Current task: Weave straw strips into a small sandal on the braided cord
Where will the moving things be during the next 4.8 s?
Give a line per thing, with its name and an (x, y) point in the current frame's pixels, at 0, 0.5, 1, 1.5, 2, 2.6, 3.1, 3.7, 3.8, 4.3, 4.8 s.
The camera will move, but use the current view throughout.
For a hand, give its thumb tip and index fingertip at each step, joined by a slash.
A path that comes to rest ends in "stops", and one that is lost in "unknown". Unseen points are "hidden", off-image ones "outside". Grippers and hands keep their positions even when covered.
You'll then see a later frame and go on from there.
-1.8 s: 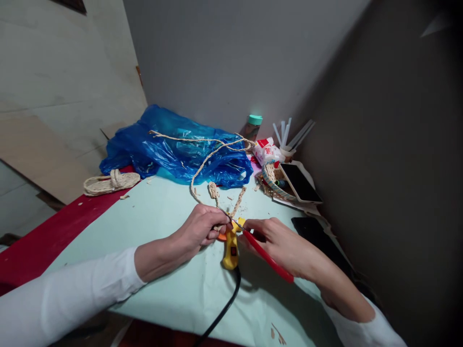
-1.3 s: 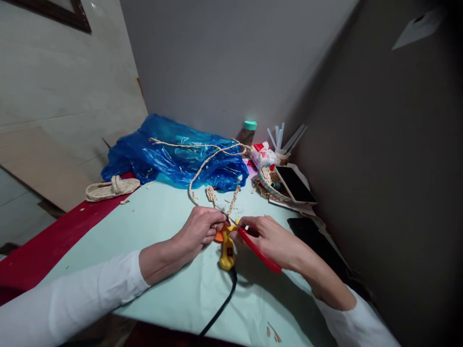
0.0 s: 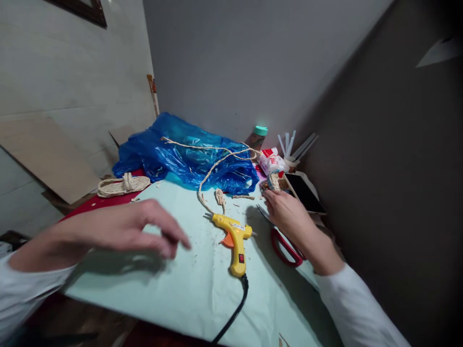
small woven sandal sole on long braided cord: (219, 197) (219, 197) (213, 193) (213, 177) (224, 195) (219, 193) (221, 192) (227, 194) (229, 195) (235, 199) (231, 205)
short braided straw strip: (243, 197) (246, 197) (251, 196) (251, 187) (238, 195) (238, 195) (238, 192) (240, 191) (242, 192) (242, 195) (235, 201)
right hand: (269, 205)/(264, 203) (256, 203)/(254, 204) (259, 204)/(256, 206) (254, 196)/(253, 199) (248, 205)/(241, 203) (252, 208)/(247, 211) (242, 206)/(242, 201) (238, 198)/(245, 189) (239, 198)/(245, 190) (239, 204)/(244, 194) (240, 206)/(237, 204)

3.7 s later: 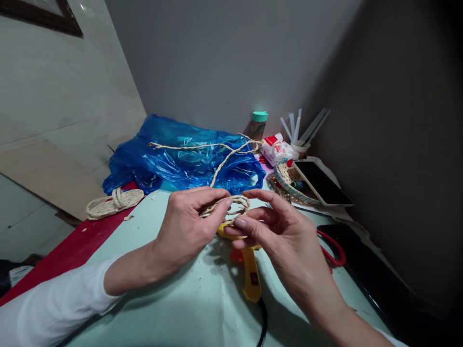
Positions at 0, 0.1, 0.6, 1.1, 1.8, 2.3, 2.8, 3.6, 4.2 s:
small woven sandal sole on long braided cord: (224, 205) (227, 206) (235, 210) (230, 218) (226, 219) (232, 209) (233, 213) (230, 206) (236, 206)
short braided straw strip: (239, 202) (241, 203) (243, 207) (235, 216) (235, 214) (240, 207) (240, 212) (238, 206) (244, 204)
left hand: (231, 201)/(235, 204) (232, 201)/(236, 206) (238, 206)/(241, 217) (238, 214)/(243, 221) (239, 209)/(240, 226) (232, 208)/(236, 207) (232, 211)/(236, 215) (230, 204)/(232, 212) (238, 207)/(242, 210)
right hand: (237, 213)/(246, 196) (238, 213)/(246, 198) (241, 217)/(245, 203) (243, 219)/(238, 218) (244, 219)/(241, 222) (239, 220)/(239, 202) (243, 220)/(237, 214) (243, 218)/(236, 206) (247, 211)/(252, 236)

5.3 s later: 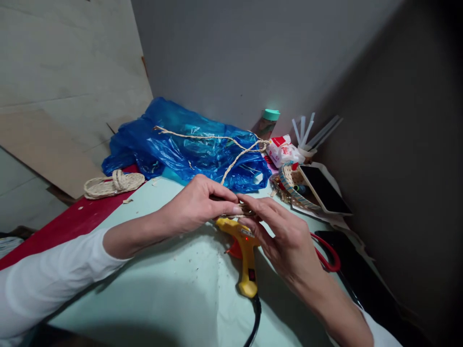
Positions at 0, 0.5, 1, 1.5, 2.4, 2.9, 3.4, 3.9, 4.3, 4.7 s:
small woven sandal sole on long braided cord: (240, 209) (234, 211) (246, 207) (252, 210) (229, 196) (225, 201) (222, 197) (235, 189) (245, 198) (243, 191)
left hand: (241, 209)/(243, 212) (240, 196)/(244, 195) (240, 213)/(246, 206) (239, 208)/(254, 200) (241, 202)/(240, 211) (237, 205)/(238, 211) (234, 204)/(233, 203) (206, 168)/(203, 165) (247, 196)/(254, 199) (240, 184)/(242, 187)
right hand: (247, 218)/(237, 198) (247, 222)/(240, 208) (248, 219)/(244, 204) (250, 217)/(247, 204) (247, 223)/(240, 210) (243, 222)/(240, 208) (241, 217)/(234, 202) (254, 204)/(251, 193) (254, 201)/(254, 190) (252, 200)/(251, 192)

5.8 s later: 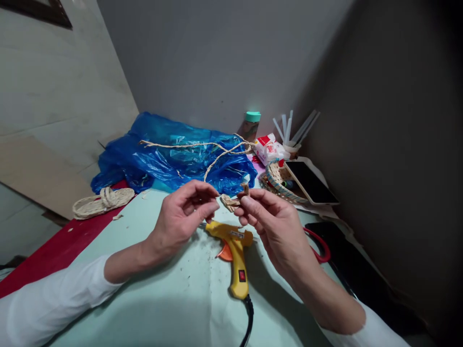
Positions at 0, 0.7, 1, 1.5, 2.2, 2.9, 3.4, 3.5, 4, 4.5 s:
short braided straw strip: (244, 193) (228, 208) (228, 210) (226, 219) (222, 224) (220, 215) (227, 220) (225, 221) (213, 228) (190, 192)
left hand: (219, 202)/(219, 195) (221, 209)/(225, 208) (222, 209)/(225, 208) (226, 218)/(234, 214) (222, 218)/(221, 219) (213, 238)/(235, 243) (211, 229)/(223, 212) (205, 213)/(215, 203) (216, 220)/(216, 219) (191, 192)/(188, 189)
right hand: (242, 197)/(241, 197) (228, 210)/(227, 223) (228, 211)/(229, 228) (226, 215)/(220, 230) (224, 217)/(219, 230) (220, 223)/(208, 220) (226, 216)/(223, 224) (226, 216)/(224, 219) (226, 217)/(232, 219) (234, 251)/(251, 248)

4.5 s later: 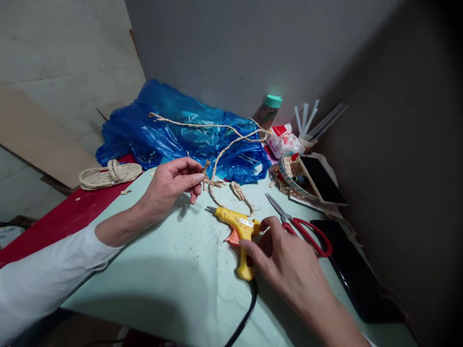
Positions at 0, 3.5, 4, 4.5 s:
yellow hot glue gun: (242, 233) hidden hidden (271, 230)
short braided straw strip: (207, 176) (206, 202) stops
left hand: (208, 177)/(205, 173) (206, 191)/(208, 190) (207, 190)/(207, 190) (208, 188)/(204, 189)

